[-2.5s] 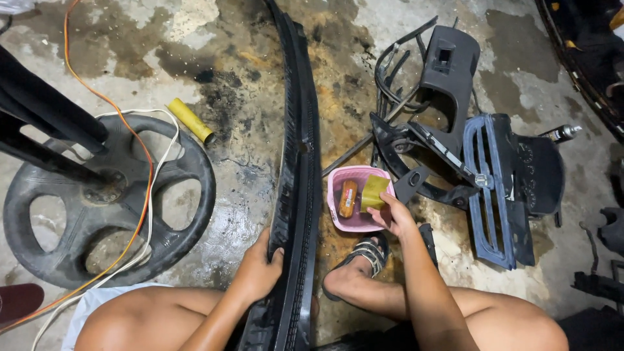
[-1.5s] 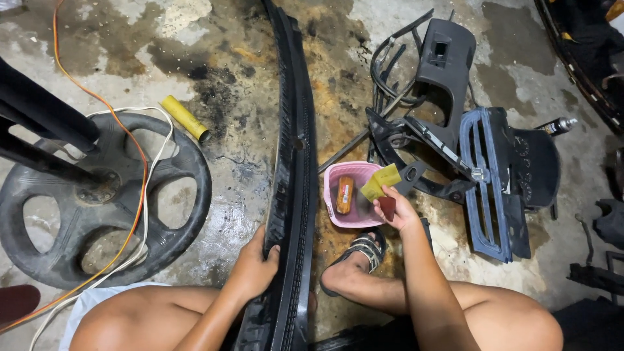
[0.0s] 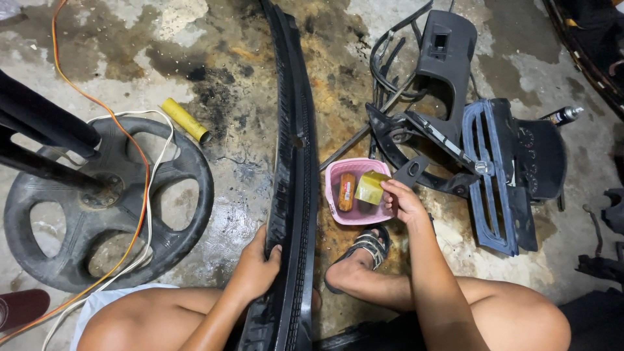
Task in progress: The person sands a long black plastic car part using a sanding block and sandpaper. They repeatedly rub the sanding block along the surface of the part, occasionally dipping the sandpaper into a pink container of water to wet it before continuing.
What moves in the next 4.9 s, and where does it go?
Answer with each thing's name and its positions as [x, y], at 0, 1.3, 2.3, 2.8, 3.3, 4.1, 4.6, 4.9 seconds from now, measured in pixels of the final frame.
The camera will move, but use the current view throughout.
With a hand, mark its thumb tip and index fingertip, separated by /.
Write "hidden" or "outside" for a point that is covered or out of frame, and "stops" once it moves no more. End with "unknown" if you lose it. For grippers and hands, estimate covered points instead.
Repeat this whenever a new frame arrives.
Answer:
folded reddish-brown sandpaper: [383, 194] hidden [366, 180] [362, 176] [324, 193] [312, 198] [303, 212] [292, 228]
yellow-backed sandpaper piece: [371, 188] [352, 181] stops
left hand: [279, 245]/[280, 222] [278, 242]/[282, 224] [279, 244]/[281, 222] [280, 244]/[279, 221] [279, 244]/[279, 219] [283, 245]/[273, 223] [289, 245]/[270, 207] [289, 237]/[292, 244]
right hand: [379, 185]/[385, 185] [346, 194]/[343, 192] [374, 183]/[374, 179] [368, 187]/[369, 174] [327, 197]/[324, 183] [304, 198]/[314, 181] [307, 214]/[309, 198] [302, 235]/[308, 227]

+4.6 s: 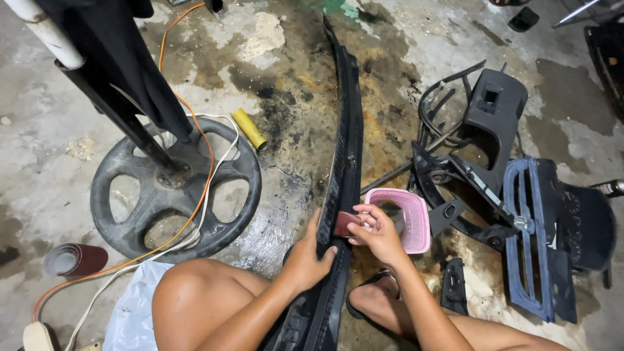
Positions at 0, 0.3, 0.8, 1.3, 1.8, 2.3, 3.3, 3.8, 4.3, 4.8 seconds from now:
folded reddish-brown sandpaper: [347, 224] [340, 234] [342, 244] [344, 246] [364, 226] [346, 234] [345, 234] [351, 175] [346, 234] [354, 178]
left hand: [335, 249]/[322, 212] [336, 241]/[336, 249] [339, 251]/[338, 257] [339, 253]/[341, 256] [335, 241]/[338, 229] [336, 236]/[328, 216] [323, 256]/[327, 225] [318, 261]/[320, 225] [320, 262]/[321, 225] [322, 258]/[318, 225]
right hand: [351, 226]/[355, 213] [348, 242]/[355, 236] [350, 232]/[346, 237] [343, 248]/[340, 247] [363, 225]/[359, 220] [339, 231]/[349, 233] [339, 228]/[341, 232] [345, 174]/[347, 178] [341, 226]/[341, 229] [346, 176]/[349, 178]

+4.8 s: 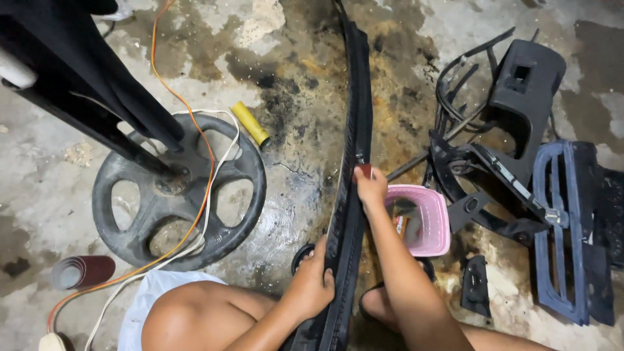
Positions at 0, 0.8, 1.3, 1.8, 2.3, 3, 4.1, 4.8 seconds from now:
long black plastic car cowl panel: [352, 178] [352, 182] [354, 188] [358, 185] [362, 189] [354, 186] stops
folded reddish-brown sandpaper: [365, 171] [361, 183] [360, 306] [372, 297] [388, 224] [359, 243] [354, 262] [343, 294]
left hand: [330, 269]/[326, 231] [331, 259]/[330, 231] [327, 255]/[330, 229] [331, 255]/[335, 228] [342, 259]/[337, 230] [341, 260]/[334, 232] [343, 257]/[338, 233] [339, 255]/[346, 236]
right hand: [356, 169]/[360, 171] [352, 184]/[360, 186] [353, 299]/[351, 292] [371, 296]/[363, 287] [385, 222]/[384, 220] [367, 249]/[355, 239] [362, 270]/[349, 260] [353, 297]/[345, 293]

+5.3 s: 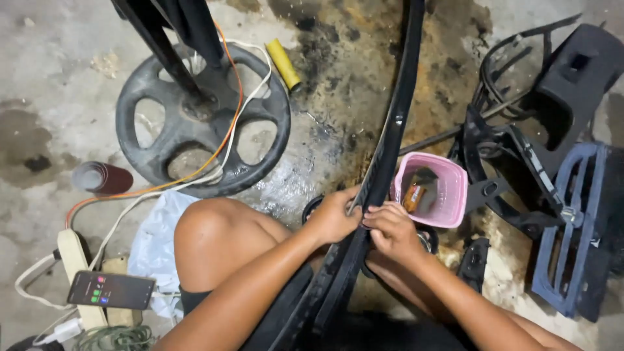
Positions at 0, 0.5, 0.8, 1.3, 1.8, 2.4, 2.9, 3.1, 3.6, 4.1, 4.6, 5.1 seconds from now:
long black plastic car cowl panel: [389, 146] [393, 148] [393, 151] [395, 150] [396, 152] [395, 151] [396, 153] [403, 150] [406, 151] [401, 151] [409, 145] [405, 143]
folded reddish-brown sandpaper: [369, 219] [352, 266] [359, 252] [341, 291] [351, 270] [332, 299] [377, 209] [349, 268] [410, 132] [387, 173] [414, 165] [390, 177]
left hand: [357, 210]/[374, 194] [362, 212]/[365, 187] [359, 212]/[361, 188] [360, 211]/[364, 188] [362, 210]/[368, 188] [357, 208]/[371, 193] [365, 211]/[368, 193] [369, 211]/[372, 192] [362, 211]/[365, 192] [366, 212]/[368, 192] [362, 208]/[375, 193] [368, 207]/[369, 190]
right hand: [374, 238]/[363, 235] [381, 242]/[373, 248] [358, 279]/[347, 270] [349, 307]/[344, 287] [356, 281]/[344, 275] [347, 299]/[350, 304] [377, 227]/[368, 221] [357, 270]/[350, 267] [407, 138]/[403, 133] [387, 182]/[383, 173] [414, 176]/[408, 163] [387, 186]/[384, 172]

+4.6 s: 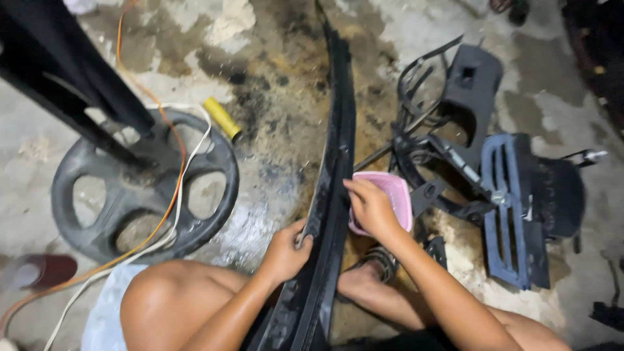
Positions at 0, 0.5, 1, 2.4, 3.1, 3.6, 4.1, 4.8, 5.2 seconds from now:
folded reddish-brown sandpaper: [349, 186] [337, 200] [352, 203] [332, 231] [332, 231] [338, 167] [322, 289] [370, 273] [375, 274]
right hand: [351, 196]/[344, 186] [336, 210]/[330, 198] [352, 219]/[342, 208] [333, 243]/[326, 225] [331, 240]/[327, 223] [335, 169]/[335, 167] [338, 305]/[320, 284] [384, 268]/[365, 259] [369, 272]/[365, 267]

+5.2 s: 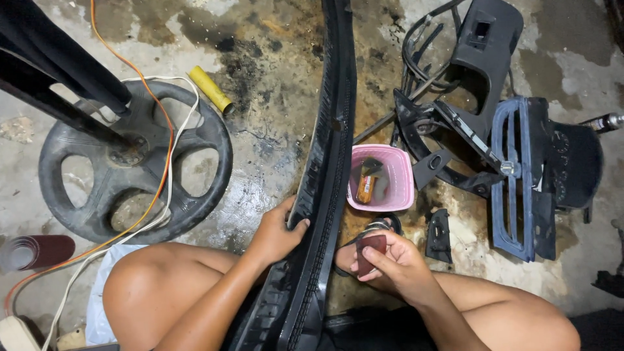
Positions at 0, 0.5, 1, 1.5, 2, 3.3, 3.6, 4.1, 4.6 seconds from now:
long black plastic car cowl panel: [332, 150] [331, 150] [325, 147] [319, 148] [320, 157] [323, 149] stops
folded reddish-brown sandpaper: [371, 253] [372, 245] [341, 134] [329, 200] [340, 137] [342, 192] [335, 235] [341, 203] [340, 201]
right hand: [364, 251]/[360, 246] [381, 232]/[364, 229] [346, 148]/[336, 132] [329, 210]/[322, 194] [338, 145]/[334, 133] [345, 196]/[333, 175] [343, 241]/[328, 215] [345, 204]/[331, 186] [343, 203]/[331, 185]

